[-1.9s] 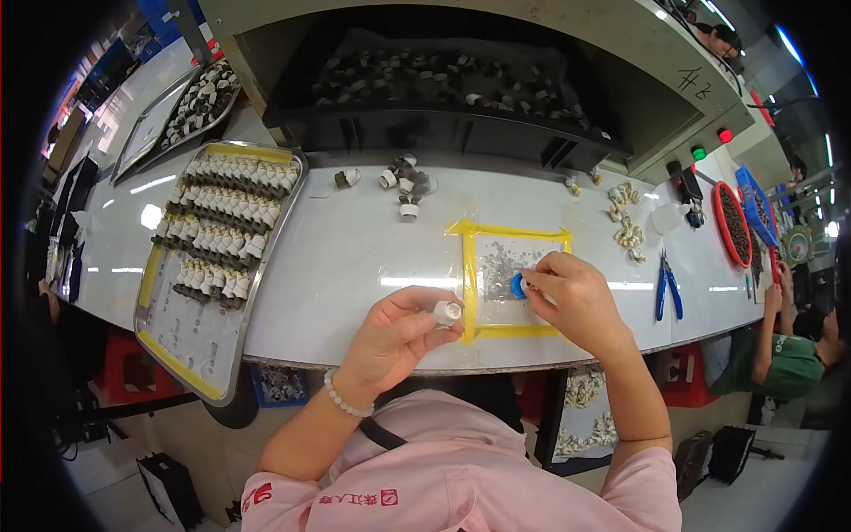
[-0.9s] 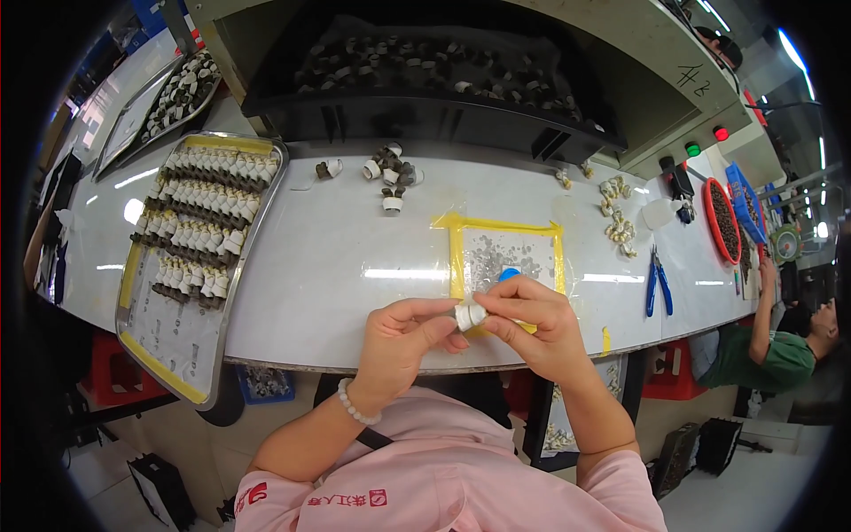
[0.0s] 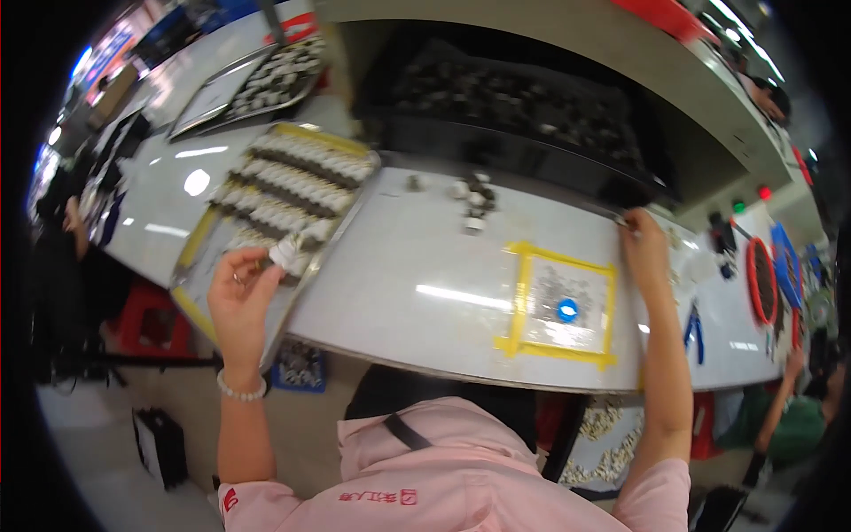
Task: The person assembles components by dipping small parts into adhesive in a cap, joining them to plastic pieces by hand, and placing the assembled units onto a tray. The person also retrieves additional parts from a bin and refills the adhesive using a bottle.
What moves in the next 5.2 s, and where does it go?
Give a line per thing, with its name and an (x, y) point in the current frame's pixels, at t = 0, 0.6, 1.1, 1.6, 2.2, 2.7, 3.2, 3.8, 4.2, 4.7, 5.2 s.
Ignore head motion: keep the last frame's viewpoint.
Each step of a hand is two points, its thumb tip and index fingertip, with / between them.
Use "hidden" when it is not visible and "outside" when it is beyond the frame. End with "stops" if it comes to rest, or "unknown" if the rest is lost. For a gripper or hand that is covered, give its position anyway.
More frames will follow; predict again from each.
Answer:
white and dark figurine lower body: (279, 255) (225, 242) stops
white and gold figurine upper body: (293, 243) (233, 234) stops
white and dark figurine lower body: (416, 182) (416, 182) (417, 184) (460, 253) (500, 327) (483, 326) hidden hidden hidden hidden hidden
white and gold figurine upper body: (622, 221) (610, 309) (598, 320) (588, 311) (568, 309) (575, 308) (578, 307) (578, 309) (577, 306) (569, 308) (560, 324)
white and dark figurine lower body: (460, 189) (460, 189) (460, 189) (460, 189) (460, 189) (460, 189) (460, 189) (453, 181) (445, 229) (490, 326) (506, 339)
left hand: (275, 271)/(261, 250) (220, 250)/(216, 240) (410, 223)/(407, 191) (466, 264)/(471, 242) (500, 341)/(510, 315) (474, 329)/(480, 315) (260, 51)/(271, 57) (445, 201)/(456, 188) (444, 242)/(447, 224) (490, 341)/(503, 315) (495, 345)/(508, 325)
right hand: (624, 227)/(628, 216) (618, 314)/(613, 297) (600, 331)/(602, 313) (588, 323)/(589, 305) (572, 318)/(568, 303) (576, 319)/(576, 301) (580, 317)/(580, 299) (581, 318)/(582, 301) (579, 317)/(579, 299) (571, 319)/(571, 298) (557, 337)/(553, 313)

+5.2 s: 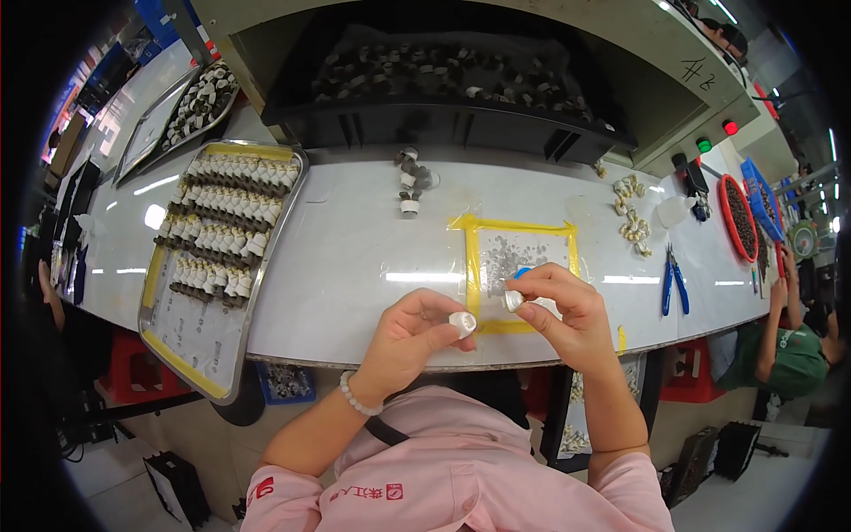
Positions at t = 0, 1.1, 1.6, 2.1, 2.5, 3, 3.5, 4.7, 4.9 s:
white and gold figurine upper body: (515, 301) (475, 325) (485, 335) (178, 264) stops
white and dark figurine lower body: (461, 323) (462, 326) (467, 335) (172, 275) stops
white and dark figurine lower body: (410, 205) (410, 205) (410, 205) (410, 205) (410, 205) (410, 205) (410, 237) (458, 315) (466, 314)
white and gold figurine upper body: hidden hidden hidden (653, 261) (618, 258) (586, 272) (533, 277) (532, 293) (523, 302)
left hand: (452, 331)/(464, 307) (453, 326)/(463, 311) (446, 332)/(455, 317) (171, 283)/(168, 270) (172, 272)/(170, 269) (356, 260)/(347, 228) (406, 251)/(416, 232) (465, 326)/(465, 279) (462, 320)/(469, 289)
right hand: (519, 313)/(510, 287) (484, 339)/(473, 312) (521, 322)/(512, 300) (640, 261)/(645, 247) (614, 270)/(616, 251) (585, 285)/(589, 262) (538, 291)/(535, 272) (531, 309)/(529, 281) (521, 316)/(519, 289)

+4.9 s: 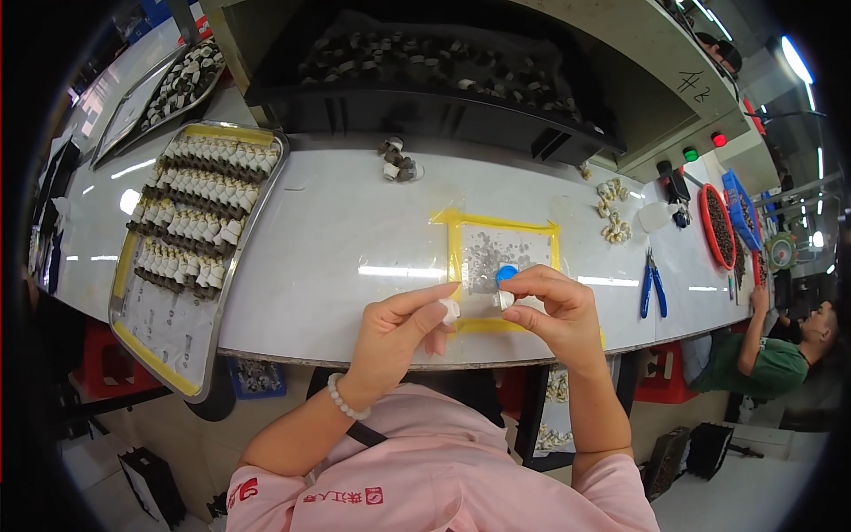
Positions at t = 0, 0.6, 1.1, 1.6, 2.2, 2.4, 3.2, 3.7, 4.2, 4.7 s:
white and dark figurine lower body: (447, 311) (446, 319) (452, 317) (193, 265) (143, 254) (138, 257) hidden hidden hidden hidden
white and gold figurine upper body: (505, 301) (462, 318) (467, 318) (203, 247) (147, 243) (142, 246) hidden hidden hidden hidden
white and dark figurine lower body: hidden hidden hidden hidden hidden (399, 171) (383, 206) (425, 296) (430, 305) (437, 315)
white and gold figurine upper body: hidden hidden hidden (613, 223) (597, 246) (581, 249) (520, 280) (513, 277) (520, 277) (500, 300)
left hand: (442, 317)/(450, 285) (438, 315)/(438, 308) (441, 319)/(440, 306) (191, 286)/(176, 266) (139, 260)/(138, 253) (134, 262)/(128, 251) (388, 220)/(381, 199) (429, 316)/(427, 289) (435, 325)/(433, 295) (443, 328)/(444, 300)
right hand: (504, 315)/(503, 287) (467, 336)/(460, 305) (489, 320)/(484, 293) (606, 229)/(618, 222) (599, 254)/(602, 240) (586, 258)/(589, 242) (525, 294)/(522, 273) (518, 290)/(513, 272) (520, 293)/(519, 268) (500, 314)/(499, 285)

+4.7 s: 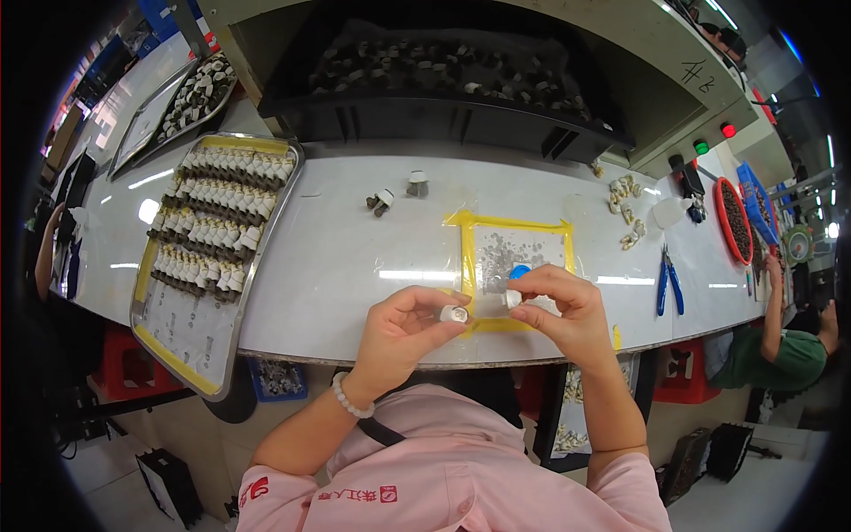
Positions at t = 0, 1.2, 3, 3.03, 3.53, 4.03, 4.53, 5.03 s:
white and dark figurine lower body: (453, 315) (453, 311) (457, 313) (457, 312) (452, 304) (263, 284) (157, 270) hidden
white and gold figurine upper body: (513, 299) (464, 306) (479, 311) (479, 311) (480, 301) (275, 266) (155, 257) hidden
white and gold figurine upper body: hidden hidden hidden hidden hidden (637, 236) (611, 239) (603, 253)
left hand: (457, 328)/(458, 299) (442, 302)/(448, 298) (441, 307)/(457, 307) (441, 307)/(458, 306) (439, 300)/(458, 298) (250, 299)/(241, 271) (155, 276)/(147, 267) (191, 273)/(180, 241)
right hand: (514, 313)/(511, 284) (467, 325)/(461, 294) (471, 334)/(466, 291) (472, 333)/(466, 290) (477, 319)/(474, 282) (632, 240)/(638, 237) (619, 250)/(618, 232) (605, 264)/(610, 248)

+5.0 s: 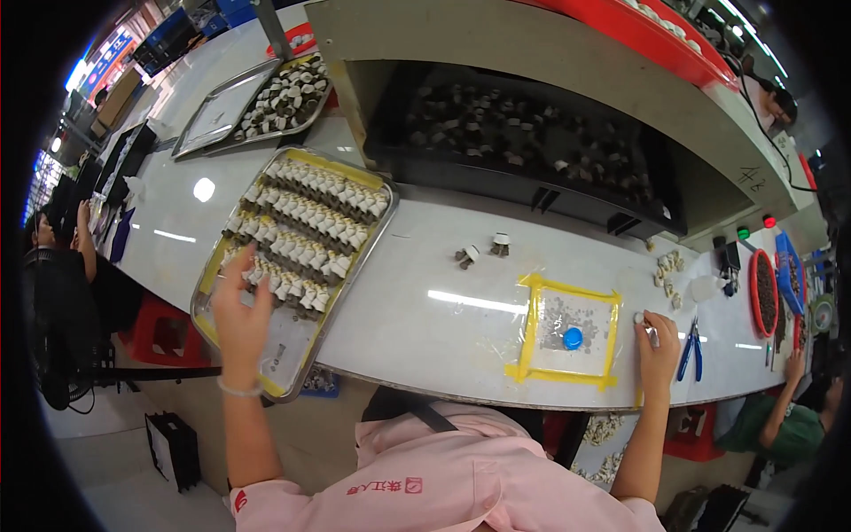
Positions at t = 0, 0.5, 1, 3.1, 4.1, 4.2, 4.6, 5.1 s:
white and dark figurine lower body: (468, 255) (481, 279) (515, 333) (534, 365) (195, 280) (192, 280) (291, 336) hidden
white and gold figurine upper body: (641, 319) (622, 329) (588, 342) (549, 363) (201, 266) (199, 268) (298, 322) hidden
white and gold figurine upper body: hidden hidden hidden hidden (664, 275) (658, 277) (646, 330) (628, 332)
left hand: (270, 286)/(261, 253) (479, 294)/(486, 267) (508, 352)/(522, 320) (521, 371)/(530, 355) (202, 287)/(191, 277) (198, 285)/(192, 277) (291, 350)/(284, 333) (348, 328)/(337, 308)
right hand: (641, 329)/(648, 315) (617, 341)/(625, 324) (587, 357)/(590, 335) (544, 382)/(543, 356) (655, 283)/(658, 268) (651, 287)/(654, 270) (648, 337)/(650, 316) (629, 345)/(634, 326)

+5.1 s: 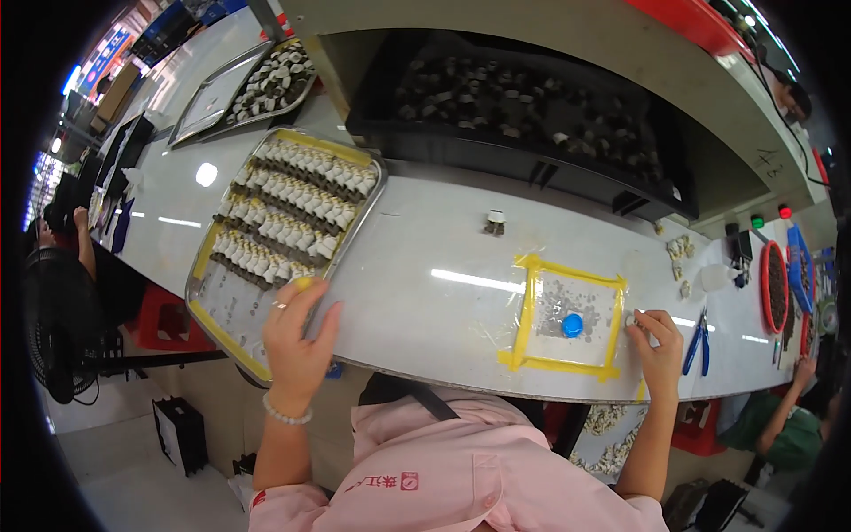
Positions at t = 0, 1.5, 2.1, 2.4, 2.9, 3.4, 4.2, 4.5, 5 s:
white and dark figurine lower body: (495, 222) (513, 319) (530, 349) (529, 352) (524, 352) (398, 314) (279, 317) hidden hidden
white and gold figurine upper body: (633, 319) (574, 324) (561, 347) (546, 353) (538, 352) (416, 300) (286, 304) hidden hidden
white and gold figurine upper body: hidden (685, 287) (685, 287) (685, 287) (685, 287) (685, 285) (665, 311) (645, 326) (659, 335)
left hand: (335, 309)/(323, 289) (505, 324)/(518, 306) (515, 352)/(524, 332) (512, 354)/(522, 339) (508, 352)/(517, 339) (389, 330)/(384, 304) (275, 332)/(272, 314) (306, 274)/(298, 243) (445, 130)/(433, 95)
right hand: (633, 333)/(639, 313) (574, 340)/(577, 322) (561, 360)/(563, 337) (549, 364)/(550, 341) (540, 365)/(541, 340) (679, 294)/(691, 278) (663, 324)/(665, 294) (640, 338)/(643, 312) (654, 206)/(650, 174)

